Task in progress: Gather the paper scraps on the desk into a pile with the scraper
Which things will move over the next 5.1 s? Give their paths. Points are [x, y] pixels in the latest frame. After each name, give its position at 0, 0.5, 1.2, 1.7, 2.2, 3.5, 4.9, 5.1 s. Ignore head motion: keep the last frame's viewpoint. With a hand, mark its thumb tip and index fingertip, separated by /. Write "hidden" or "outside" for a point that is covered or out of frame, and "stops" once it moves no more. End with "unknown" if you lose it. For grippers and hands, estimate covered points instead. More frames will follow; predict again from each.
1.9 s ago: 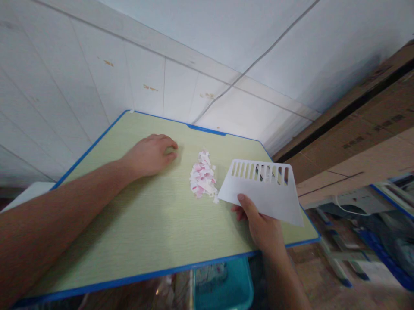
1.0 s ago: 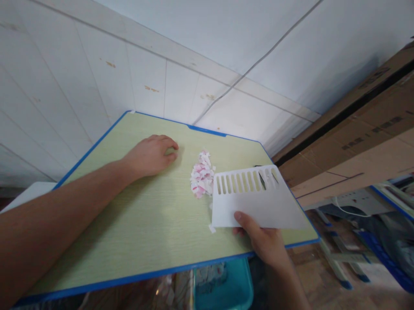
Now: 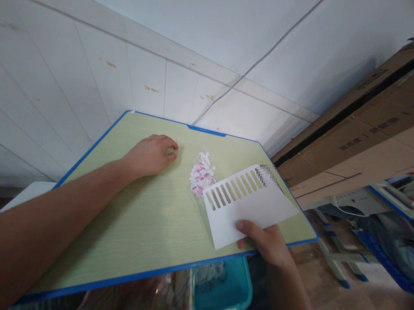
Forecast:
white slotted plastic scraper: [246, 207] [259, 191] [253, 191] [252, 192] [251, 196] [255, 181] [265, 188] [260, 191]
small white paper scrap: [211, 204] [211, 204] [210, 206] [213, 228] [216, 237] hidden hidden hidden
right hand: [231, 219]/[242, 236] [241, 201]/[245, 223] [233, 202]/[234, 222] [237, 209]/[244, 234] [239, 214]/[247, 236] [238, 192]/[241, 209] [245, 198]/[247, 213] [243, 200]/[244, 221]

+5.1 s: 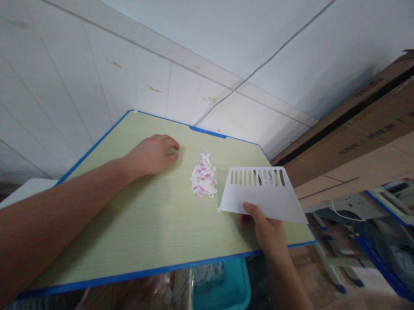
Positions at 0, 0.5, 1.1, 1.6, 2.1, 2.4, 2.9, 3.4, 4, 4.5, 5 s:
white slotted plastic scraper: [260, 193] [263, 194] [257, 195] [242, 198] [241, 208] [242, 210] [230, 222] [226, 220] [233, 212] [223, 208] [234, 197]
right hand: [243, 202]/[244, 223] [244, 199]/[243, 216] [236, 203]/[237, 224] [223, 212]/[225, 238] [219, 221]/[219, 245] [221, 222]/[223, 248] [209, 239]/[210, 264] [206, 243]/[206, 263] [211, 229]/[213, 256] [198, 229]/[200, 251] [212, 212]/[214, 236]

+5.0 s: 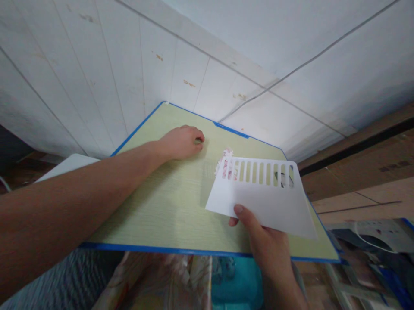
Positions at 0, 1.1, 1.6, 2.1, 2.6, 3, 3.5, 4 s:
white slotted plastic scraper: [260, 194] [234, 197] [229, 201] [303, 192] [289, 199] [285, 202] [277, 208] [283, 208]
small white paper scrap: hidden hidden hidden [237, 209] [237, 209] [234, 215] [234, 241] hidden
right hand: [236, 205]/[236, 228] [213, 217]/[216, 237] [210, 223]/[216, 246] [276, 196]/[280, 194] [267, 206]/[268, 219] [262, 211]/[265, 229] [257, 221]/[265, 242] [268, 217]/[272, 227]

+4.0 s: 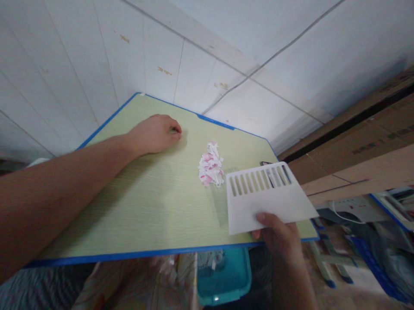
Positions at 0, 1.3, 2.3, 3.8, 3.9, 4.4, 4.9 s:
white slotted plastic scraper: [267, 198] [265, 193] [263, 197] [263, 202] [261, 203] [258, 205] [244, 210]
right hand: [252, 209]/[256, 218] [248, 203]/[252, 221] [240, 205]/[242, 223] [242, 212]/[242, 227] [238, 213]/[239, 230] [233, 218]/[238, 236] [222, 226]/[230, 250]

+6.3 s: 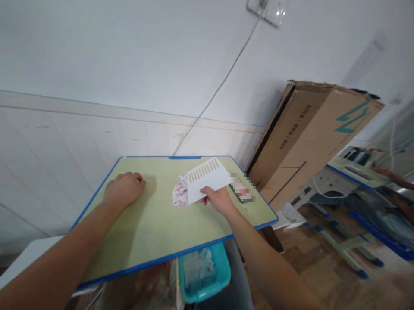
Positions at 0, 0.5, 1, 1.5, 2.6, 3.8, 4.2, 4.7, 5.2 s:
white slotted plastic scraper: [207, 179] [208, 170] [213, 172] [228, 199] [233, 208] [234, 206] [230, 209] [225, 192] [215, 192]
small white paper scrap: hidden [189, 186] [196, 189] [203, 220] [203, 223] [210, 233] [212, 244] hidden hidden
left hand: [143, 181]/[142, 184] [152, 177]/[152, 182] [153, 179]/[154, 179] [129, 207]/[125, 203] [136, 212]/[126, 204] [135, 213]/[126, 204] [133, 212]/[125, 204] [131, 193]/[123, 188] [131, 191]/[126, 186]
right hand: [200, 191]/[202, 194] [202, 179]/[202, 186] [207, 183]/[207, 183] [218, 208]/[220, 211] [219, 216]/[224, 231] [225, 220]/[229, 227] [224, 221]/[229, 223] [212, 201]/[215, 207] [204, 203]/[207, 216]

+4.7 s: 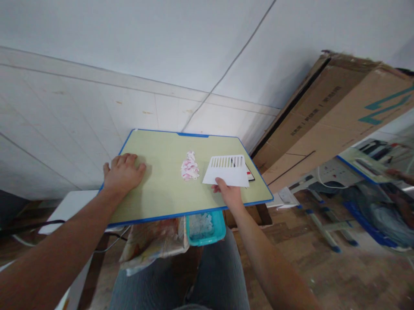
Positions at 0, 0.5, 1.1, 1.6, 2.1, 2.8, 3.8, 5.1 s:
white slotted plastic scraper: [227, 171] [218, 170] [222, 178] [222, 180] [221, 182] [219, 166] [206, 166] [202, 181]
small white paper scrap: hidden [195, 185] [198, 198] [202, 205] [204, 211] hidden hidden hidden
right hand: [215, 177]/[217, 182] [207, 178]/[209, 188] [212, 189]/[214, 198] [215, 192]/[217, 198] [216, 192]/[218, 194] [209, 175]/[209, 177] [197, 178]/[200, 182] [193, 194]/[196, 196]

